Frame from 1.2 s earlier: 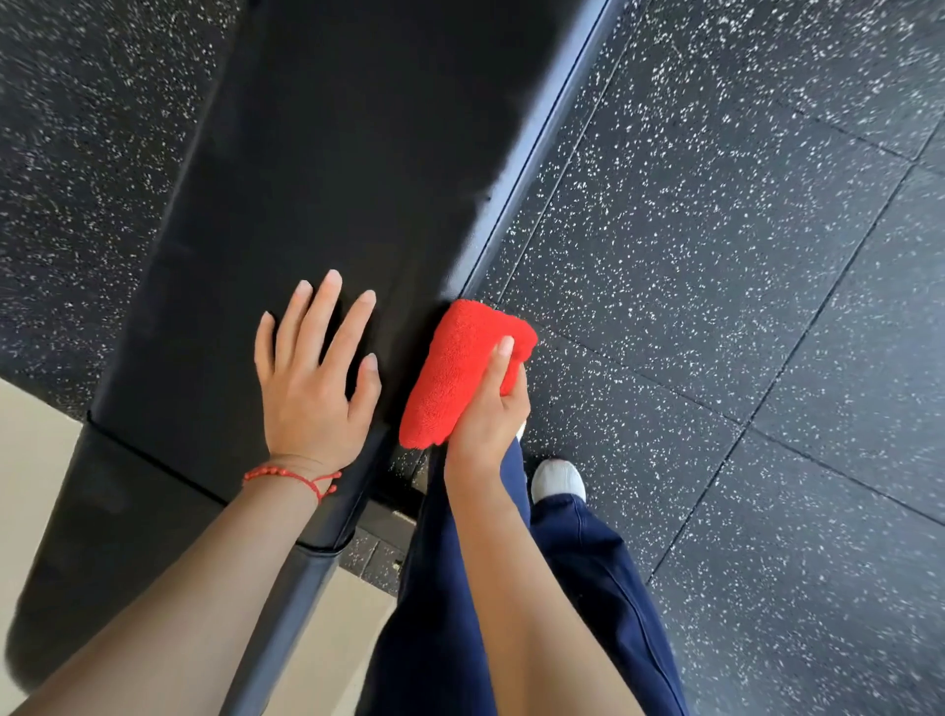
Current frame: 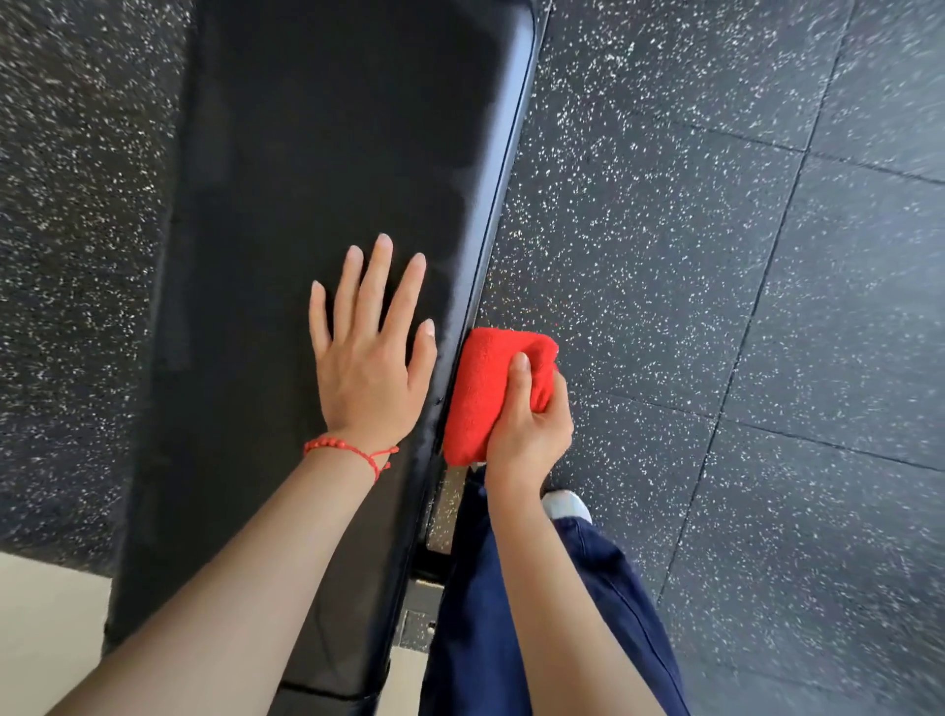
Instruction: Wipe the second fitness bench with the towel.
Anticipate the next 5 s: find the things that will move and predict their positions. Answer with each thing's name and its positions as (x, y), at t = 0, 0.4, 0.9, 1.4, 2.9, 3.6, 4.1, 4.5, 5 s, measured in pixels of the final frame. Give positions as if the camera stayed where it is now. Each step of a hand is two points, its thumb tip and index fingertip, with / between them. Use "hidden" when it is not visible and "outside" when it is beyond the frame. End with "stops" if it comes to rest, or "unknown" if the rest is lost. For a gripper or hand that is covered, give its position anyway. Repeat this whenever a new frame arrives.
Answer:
red towel: (495, 391) (523, 296) (515, 322) (553, 167) outside outside outside outside outside
left hand: (421, 313)/(414, 254) (420, 313)/(413, 254) (451, 232)/(446, 170) (471, 142)/(465, 71) outside outside outside outside outside
right hand: (523, 355)/(517, 376) (551, 258)/(543, 287) (540, 283)/(541, 292) (581, 125)/(571, 166) outside outside outside outside outside

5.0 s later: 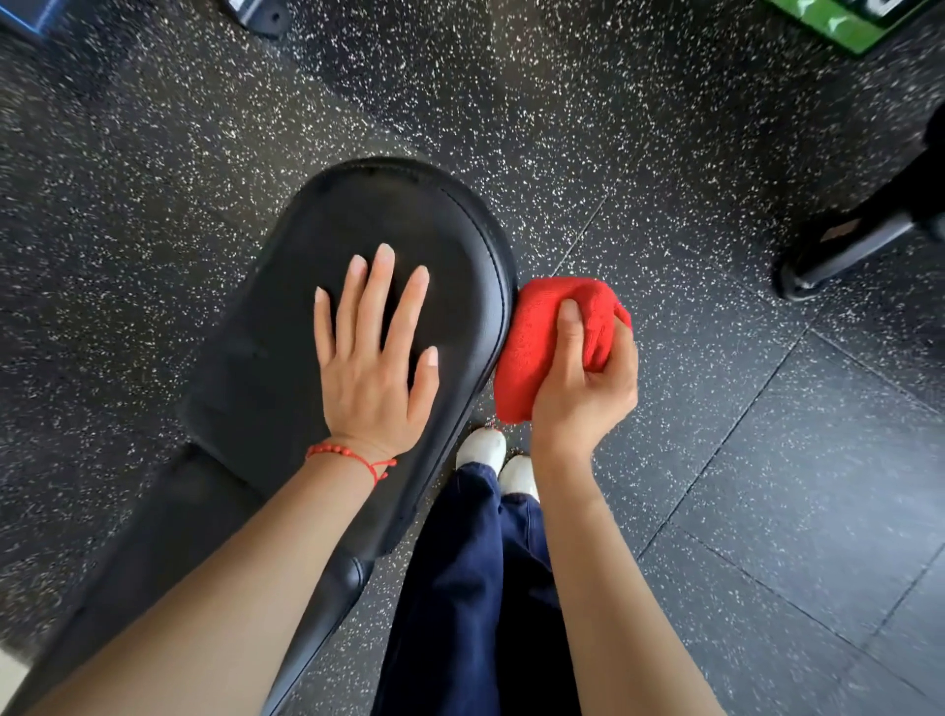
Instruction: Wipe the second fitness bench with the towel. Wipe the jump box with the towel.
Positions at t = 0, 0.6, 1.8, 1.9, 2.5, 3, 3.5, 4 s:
red towel: (555, 343) (666, 173) outside outside outside outside outside outside
left hand: (431, 333)/(416, 261) (432, 331)/(415, 275) outside outside outside outside outside outside
right hand: (571, 298)/(573, 311) (666, 102)/(706, 98) outside outside outside outside outside outside

